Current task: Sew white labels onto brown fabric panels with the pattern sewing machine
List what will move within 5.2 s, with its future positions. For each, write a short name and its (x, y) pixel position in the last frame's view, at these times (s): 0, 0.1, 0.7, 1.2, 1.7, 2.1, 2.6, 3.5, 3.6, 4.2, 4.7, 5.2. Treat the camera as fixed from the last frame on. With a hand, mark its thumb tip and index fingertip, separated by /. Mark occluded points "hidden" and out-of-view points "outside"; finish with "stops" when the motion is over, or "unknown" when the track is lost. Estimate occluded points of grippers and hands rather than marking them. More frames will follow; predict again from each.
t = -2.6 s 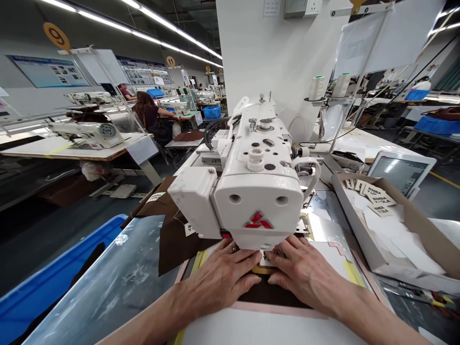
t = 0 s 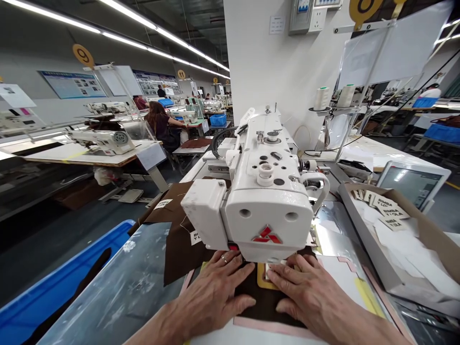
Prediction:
brown fabric panel with white label: (266, 295) (266, 296) (265, 289) (264, 276) (266, 277) (253, 292) (258, 295) (265, 295) (265, 295) (265, 296) (273, 296) (275, 295)
left hand: (246, 299)/(257, 266) (247, 299)/(257, 266) (249, 289)/(259, 264) (250, 276)/(248, 274) (248, 278)/(253, 267) (220, 291)/(232, 266) (249, 293)/(256, 278) (257, 303)/(271, 276) (257, 302)/(270, 274) (255, 298)/(267, 277) (258, 300)/(266, 277) (252, 294)/(268, 276)
right hand: (275, 306)/(266, 274) (274, 306)/(266, 273) (276, 294)/(266, 270) (276, 280)/(271, 268) (280, 282)/(272, 264) (277, 310)/(268, 276) (267, 314)/(262, 281) (270, 303)/(264, 280) (270, 303)/(264, 280) (272, 304)/(265, 282) (291, 284)/(283, 270) (292, 283)/(282, 270)

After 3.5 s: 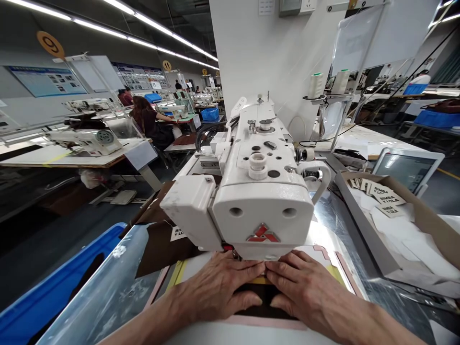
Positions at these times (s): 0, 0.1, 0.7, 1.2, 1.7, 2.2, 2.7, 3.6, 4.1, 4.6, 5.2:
brown fabric panel with white label: (264, 292) (265, 292) (264, 293) (273, 292) (275, 291) (274, 271) (274, 271) (273, 287) (269, 288) (248, 327) (252, 322)
left hand: (257, 301)/(270, 272) (256, 300)/(269, 270) (255, 295)/(266, 273) (257, 297)/(265, 273) (251, 291)/(266, 273) (250, 274)/(259, 260) (247, 276)/(261, 257) (237, 317)/(254, 292) (241, 292)/(242, 304) (200, 338)/(209, 323) (234, 295)/(231, 313)
right hand: (269, 300)/(263, 276) (270, 300)/(263, 277) (272, 300)/(264, 279) (291, 279)/(282, 265) (292, 278)/(281, 265) (294, 271)/(284, 257) (296, 271)/(285, 260) (314, 321)/(302, 299) (303, 312)/(302, 323) outside outside

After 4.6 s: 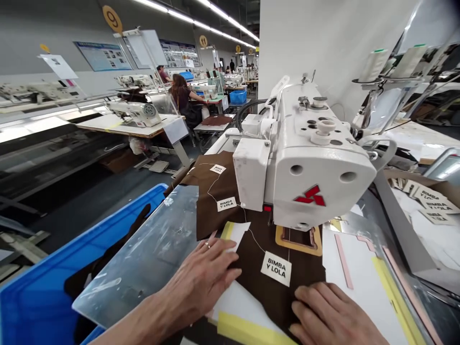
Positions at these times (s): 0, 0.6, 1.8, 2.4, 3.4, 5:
brown fabric panel with white label: (272, 271) (275, 268) (272, 270) (268, 272) (267, 272) (263, 268)
left hand: (233, 268)/(239, 262) (263, 245)/(257, 258) (271, 273)/(276, 258) (265, 278)/(264, 274) (265, 278)/(264, 273) unknown
right hand: (302, 316)/(293, 308) (283, 303)/(276, 288) (279, 302)/(273, 288) (272, 278)/(275, 295) (270, 281)/(274, 299) (273, 274)/(270, 287)

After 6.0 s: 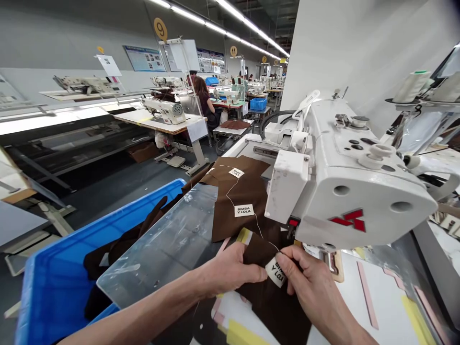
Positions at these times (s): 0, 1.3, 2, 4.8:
right hand: (279, 251)/(281, 271) (274, 256)/(278, 275) (277, 258)/(269, 257) outside

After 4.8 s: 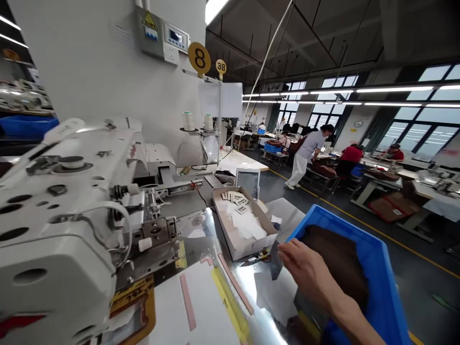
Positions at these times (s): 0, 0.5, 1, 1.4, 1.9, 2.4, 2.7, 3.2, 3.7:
thin white backing sheet: (285, 286) (274, 291) outside outside outside outside outside outside outside
right hand: (280, 259)/(273, 261) (264, 284)/(263, 288) outside outside outside outside outside outside outside

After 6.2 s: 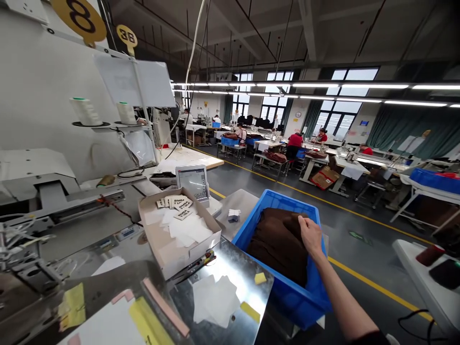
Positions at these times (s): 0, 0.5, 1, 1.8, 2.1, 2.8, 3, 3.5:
plain brown fabric panel: (282, 240) (229, 318) hidden hidden outside hidden outside outside

